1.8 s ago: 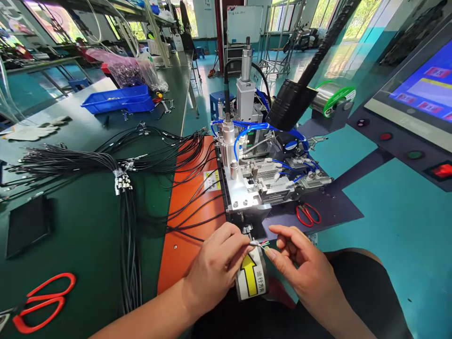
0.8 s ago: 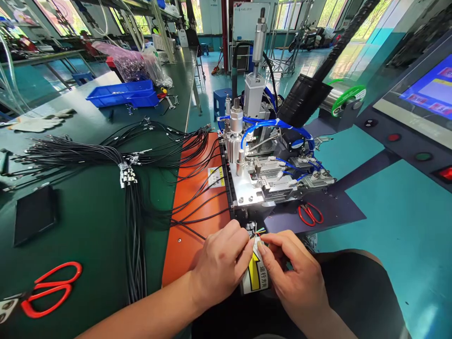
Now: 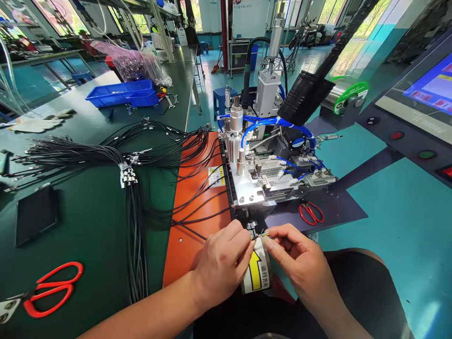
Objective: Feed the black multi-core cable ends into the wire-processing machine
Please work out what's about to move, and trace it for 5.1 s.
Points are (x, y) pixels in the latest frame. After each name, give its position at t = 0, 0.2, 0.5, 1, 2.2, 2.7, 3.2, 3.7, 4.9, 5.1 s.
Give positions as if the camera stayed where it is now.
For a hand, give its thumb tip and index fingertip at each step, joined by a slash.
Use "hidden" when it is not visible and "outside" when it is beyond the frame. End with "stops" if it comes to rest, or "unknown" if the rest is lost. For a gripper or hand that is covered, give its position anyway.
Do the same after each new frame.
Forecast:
black multi-core cable: (186, 227) (185, 227) (186, 227) (185, 227) (183, 240) stops
left hand: (251, 243)/(245, 254) (251, 243)/(245, 254) (251, 243)/(244, 254) (252, 242)/(247, 253) (236, 237)/(250, 229) (235, 236)/(249, 228) (235, 236)/(248, 228) (235, 236)/(248, 228) (237, 237)/(248, 233) (235, 237)/(247, 233)
right hand: (267, 239)/(264, 238) (267, 238)/(265, 238) (269, 233)/(263, 235) (268, 231)/(265, 239) (260, 219)/(258, 226) (259, 219)/(256, 225) (260, 219)/(256, 225) (259, 219)/(257, 225) (265, 222)/(260, 220) (266, 222)/(260, 220)

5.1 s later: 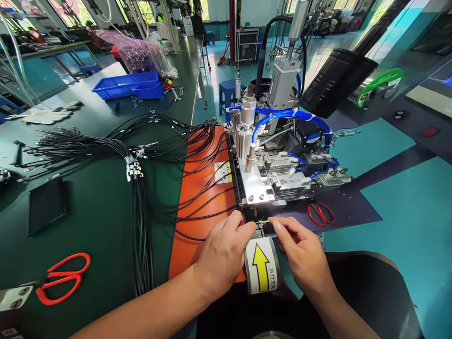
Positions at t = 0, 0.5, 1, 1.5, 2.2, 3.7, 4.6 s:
right hand: (275, 222)/(268, 219) (275, 222)/(267, 217) (269, 217)/(267, 224) (266, 216)/(272, 230) (266, 215)/(270, 229) (268, 219)/(266, 224) (271, 220)/(267, 225)

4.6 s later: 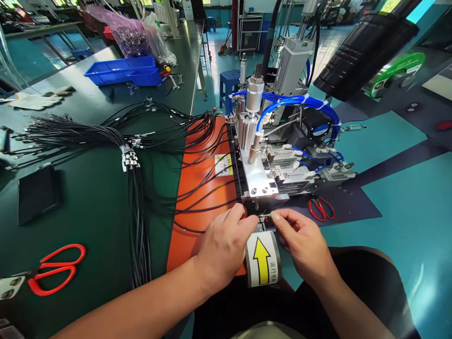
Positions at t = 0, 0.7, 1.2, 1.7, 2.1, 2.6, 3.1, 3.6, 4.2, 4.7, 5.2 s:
left hand: (244, 227)/(255, 226) (245, 228)/(255, 226) (245, 227)/(255, 225) (252, 228)/(262, 219) stops
right hand: (273, 213)/(268, 219) (269, 211)/(266, 220) (270, 212)/(267, 220) (269, 211)/(267, 220) (271, 212)/(268, 220) (269, 212)/(266, 219) (270, 212)/(267, 219) (269, 219)/(267, 231) (270, 217)/(270, 227) (272, 212)/(270, 218) (269, 211)/(267, 217)

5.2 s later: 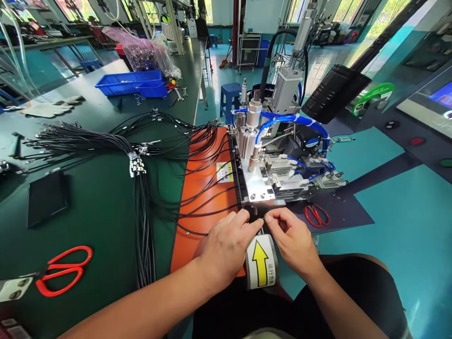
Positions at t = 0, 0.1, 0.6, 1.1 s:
left hand: (251, 232)/(262, 224) (249, 233)/(259, 225) (240, 229)/(246, 230) (240, 241)/(249, 239)
right hand: (267, 216)/(265, 222) (267, 215)/(265, 223) (267, 216)/(266, 226) (275, 224)/(272, 228)

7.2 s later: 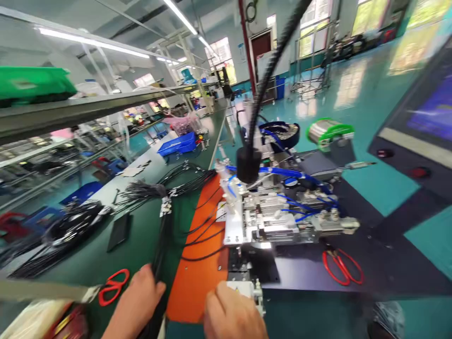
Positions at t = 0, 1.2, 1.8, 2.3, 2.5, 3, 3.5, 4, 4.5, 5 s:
bundle of black cables: hidden (131, 298) (146, 295) (146, 294) (146, 297) (151, 292) (157, 254) stops
black multi-core cable: hidden hidden hidden hidden (152, 301) (163, 271) (173, 263) (188, 257) stops

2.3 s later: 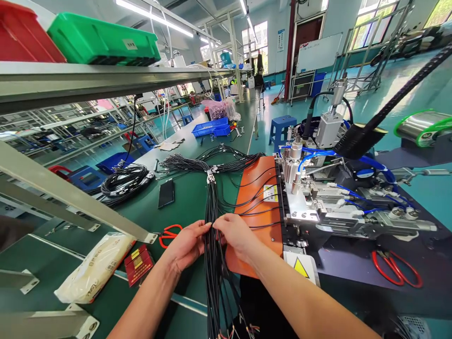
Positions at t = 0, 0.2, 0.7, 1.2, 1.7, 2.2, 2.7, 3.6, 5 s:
bundle of black cables: (211, 241) (211, 243) (212, 241) (218, 212) stops
black multi-core cable: hidden (220, 247) (237, 224) (241, 220) (252, 220) (250, 222) stops
left hand: (216, 226)/(211, 227) (220, 229)/(212, 226) (221, 228)/(214, 225) (272, 250)/(282, 239) (303, 248)/(305, 250) (297, 247)/(295, 253) (297, 244)/(293, 252) (298, 251)/(294, 256) (299, 251)/(294, 259)
right hand: (215, 227)/(216, 230) (213, 230)/(218, 228) (236, 229)/(237, 236) (291, 253)/(285, 251) (325, 260)/(327, 249) (318, 256)/(315, 244) (315, 255)/(308, 243) (320, 240)/(316, 254) (307, 247)/(309, 251)

